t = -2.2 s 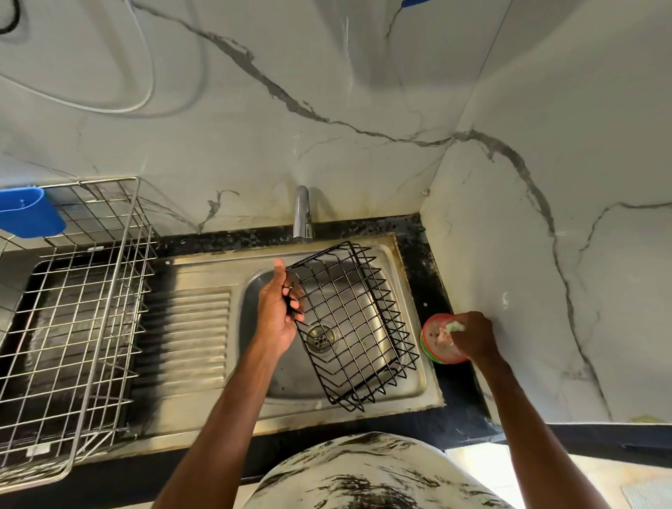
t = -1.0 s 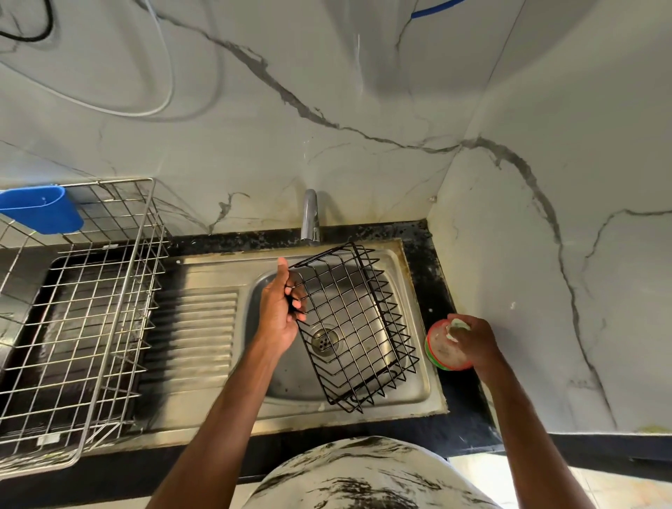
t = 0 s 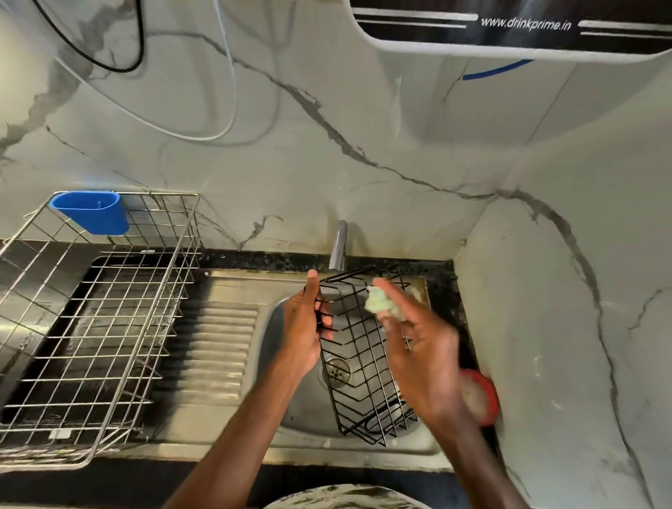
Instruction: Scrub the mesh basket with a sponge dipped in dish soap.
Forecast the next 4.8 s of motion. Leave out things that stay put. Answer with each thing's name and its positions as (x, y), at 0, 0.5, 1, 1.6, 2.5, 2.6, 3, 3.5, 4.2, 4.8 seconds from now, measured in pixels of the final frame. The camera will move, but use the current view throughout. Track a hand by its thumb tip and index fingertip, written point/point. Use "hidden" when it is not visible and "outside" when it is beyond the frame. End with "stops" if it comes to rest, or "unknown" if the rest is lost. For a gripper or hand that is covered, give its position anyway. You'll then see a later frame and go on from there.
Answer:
black wire mesh basket: (370, 355) (367, 356) (367, 354) (363, 351) (363, 330) (362, 328) (359, 322) (352, 317) (348, 329) (359, 326)
small pale green sponge: (380, 301) (364, 298) (373, 297) (393, 282) (352, 284) (355, 284) (355, 288) (365, 294) (391, 277) (392, 276)
left hand: (317, 273)/(323, 301) (314, 277)/(319, 305) (315, 275)/(316, 301) (316, 270)/(311, 299) (314, 258)/(306, 283) (314, 256)/(304, 282) (310, 251)/(299, 276) (305, 243)/(296, 269) (305, 244)/(299, 270) (332, 272)/(312, 265)
right hand: (385, 316)/(384, 276) (383, 309)/(372, 284) (396, 308)/(375, 288) (412, 295)/(392, 274) (367, 315)/(348, 299) (369, 310)/(352, 297) (367, 311)/(352, 298) (376, 317)/(365, 304) (388, 292)/(384, 270) (391, 292)/(387, 266)

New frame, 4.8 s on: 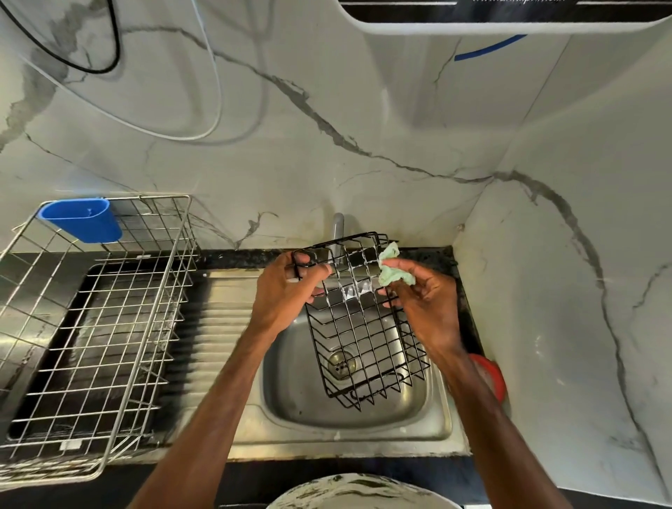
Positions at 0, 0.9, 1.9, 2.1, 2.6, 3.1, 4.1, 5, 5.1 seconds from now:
black wire mesh basket: (362, 320) (363, 338) (375, 317) (360, 317) (359, 307) (359, 312) (345, 292) (359, 290) (360, 289)
small pale green sponge: (393, 268) (390, 279) (333, 307) (376, 289) (369, 281) (331, 288) (353, 366) (393, 338) (393, 339)
left hand: (331, 268)/(310, 262) (327, 271)/(313, 273) (330, 265)/(326, 280) (328, 267)/(321, 270) (320, 257)/(319, 263) (322, 255)/(322, 272) (289, 238)/(289, 244) (303, 246)/(304, 248) (302, 247)/(305, 250)
right hand: (392, 284)/(387, 259) (410, 297)/(387, 274) (366, 331)/(334, 309) (398, 301)/(378, 283) (388, 305)/(370, 274) (375, 307)/(337, 277) (398, 385)/(362, 373) (435, 364)/(407, 341) (432, 363)/(404, 340)

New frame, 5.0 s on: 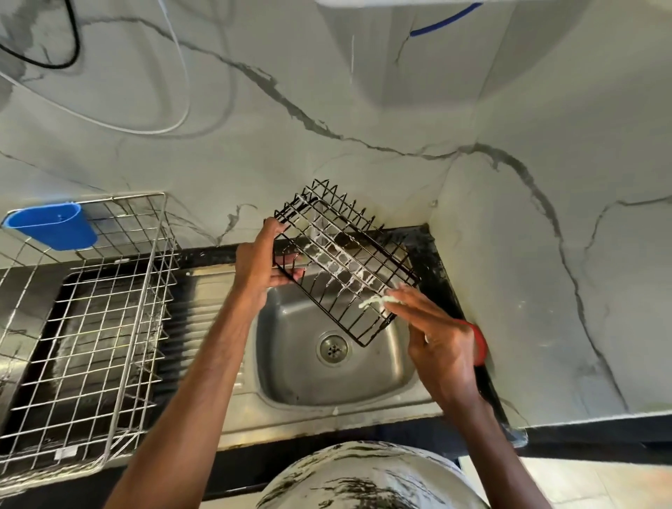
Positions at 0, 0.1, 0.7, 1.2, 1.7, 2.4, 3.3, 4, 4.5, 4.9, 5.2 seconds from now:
black wire mesh basket: (342, 262) (343, 262) (334, 279) (332, 277) (334, 281) (350, 284) (355, 298) (331, 279) (335, 280) (334, 282) (342, 295)
small pale green sponge: (378, 301) (379, 302) (389, 303) (388, 290) (374, 288) (322, 280) (323, 272) (390, 311) (331, 322) (372, 290) (392, 238)
left hand: (285, 225)/(286, 228) (284, 225)/(287, 230) (284, 233)/(284, 247) (282, 233)/(283, 256) (282, 231)/(281, 259) (295, 234)/(295, 261) (308, 236)/(297, 266) (276, 235)/(275, 259) (281, 235)/(282, 264) (310, 247)/(282, 239) (338, 276)/(298, 248)
right hand: (418, 321)/(391, 300) (416, 321)/(388, 301) (420, 322)/(388, 302) (419, 313)/(389, 289) (401, 297)/(375, 280) (358, 303)/(325, 283) (358, 293)/(328, 275) (409, 337)/(388, 316) (361, 339)/(327, 322) (382, 290)/(373, 273) (403, 240)/(396, 221)

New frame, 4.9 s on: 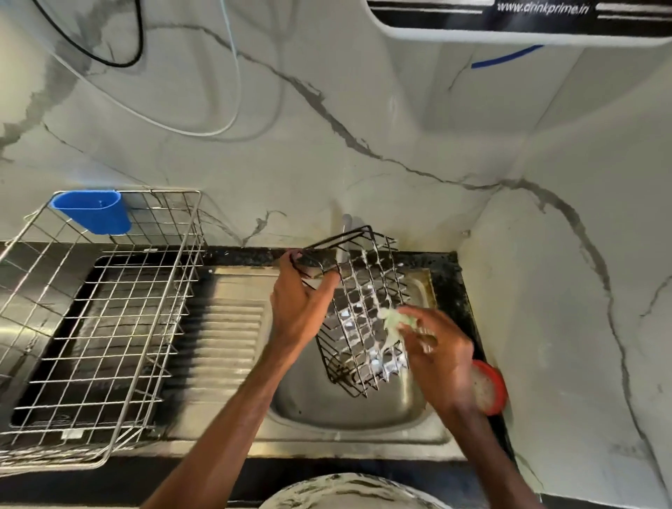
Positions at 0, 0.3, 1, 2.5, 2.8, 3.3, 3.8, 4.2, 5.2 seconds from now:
black wire mesh basket: (357, 310) (365, 325) (358, 326) (388, 311) (392, 315) (384, 312) (388, 316) (366, 325) (357, 323)
small pale green sponge: (396, 324) (425, 275) (382, 303) (434, 294) (380, 275) (374, 283) (427, 285) (365, 303) (407, 280)
left hand: (337, 270)/(309, 257) (362, 306)/(325, 270) (370, 318)/(335, 273) (383, 334)/(356, 277) (392, 338)/(372, 282) (388, 335)/(362, 279) (390, 341)/(367, 282) (378, 329)/(358, 275) (354, 321)/(335, 266)
right hand: (406, 325)/(399, 307) (437, 279)/(432, 258) (410, 319)/(374, 293) (453, 310)/(437, 277) (401, 299)/(378, 269) (402, 315)/(370, 280) (449, 304)/(428, 272) (386, 314)/(363, 289) (424, 289)/(408, 263)

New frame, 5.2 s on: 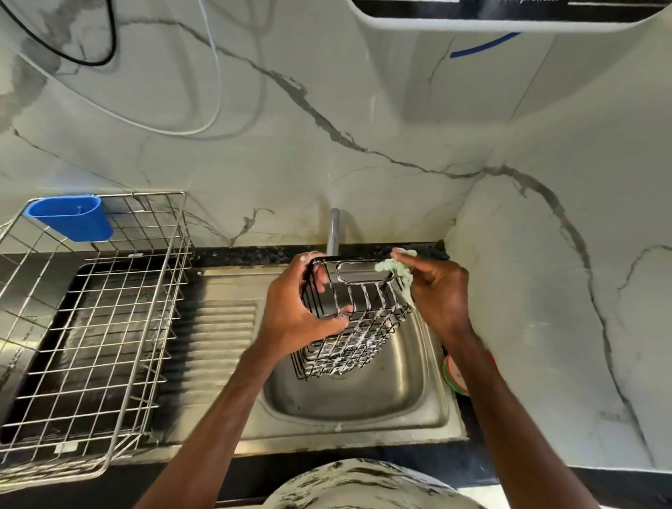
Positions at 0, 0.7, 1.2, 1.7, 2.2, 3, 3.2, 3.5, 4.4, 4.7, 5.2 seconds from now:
black wire mesh basket: (352, 313) (339, 306) (353, 318) (354, 317) (362, 318) (370, 321) (369, 326) (370, 329) (368, 323) stops
small pale green sponge: (398, 269) (400, 290) (401, 293) (376, 290) (351, 317) (342, 311) (328, 324) (334, 321) (371, 312) (382, 304) (427, 295)
left hand: (349, 311)/(327, 258) (336, 306)/(308, 262) (334, 330)/(306, 275) (330, 326)/(314, 296) (325, 317)/(317, 340) (327, 346)/(322, 327) (339, 336)/(335, 326) (339, 344)/(331, 326) (338, 340)/(311, 311) (337, 337)/(307, 306) (327, 336)/(300, 302)
right hand: (415, 276)/(398, 252) (408, 297)/(396, 277) (390, 290)/(386, 290) (360, 294)/(363, 292) (338, 327)/(340, 317) (353, 313)/(338, 282) (344, 314)/(326, 303) (352, 312)/(333, 301) (388, 300)/(368, 288) (400, 297)/(379, 285) (449, 300)/(428, 275)

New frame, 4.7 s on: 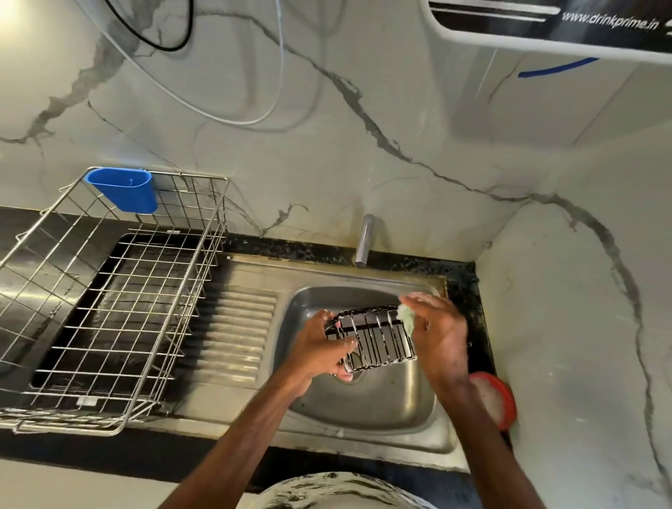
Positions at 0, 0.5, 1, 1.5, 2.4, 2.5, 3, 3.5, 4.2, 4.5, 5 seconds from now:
black wire mesh basket: (388, 335) (390, 333) (392, 336) (403, 326) (397, 322) (394, 321) (400, 332) (396, 319) (397, 341) (393, 335) (382, 324)
small pale green sponge: (406, 318) (454, 317) (455, 323) (355, 321) (361, 328) (376, 327) (353, 321) (400, 336) (465, 313) (464, 311) (454, 312)
left hand: (356, 343)/(329, 307) (346, 341)/(323, 302) (348, 341)/(328, 305) (348, 330)/(349, 318) (348, 338)/(343, 325) (348, 339)/(341, 325) (354, 340)/(356, 325) (343, 342)/(345, 326) (345, 352)/(348, 326) (339, 347)/(343, 326) (318, 333)/(329, 318)
right hand: (426, 314)/(406, 298) (476, 325)/(457, 296) (481, 327)/(459, 302) (367, 349)/(350, 315) (380, 354)/(356, 335) (400, 336)/(379, 318) (376, 331)/(354, 314) (428, 338)/(404, 318) (488, 326)/(469, 294) (483, 321)/(466, 296) (462, 319)/(455, 298)

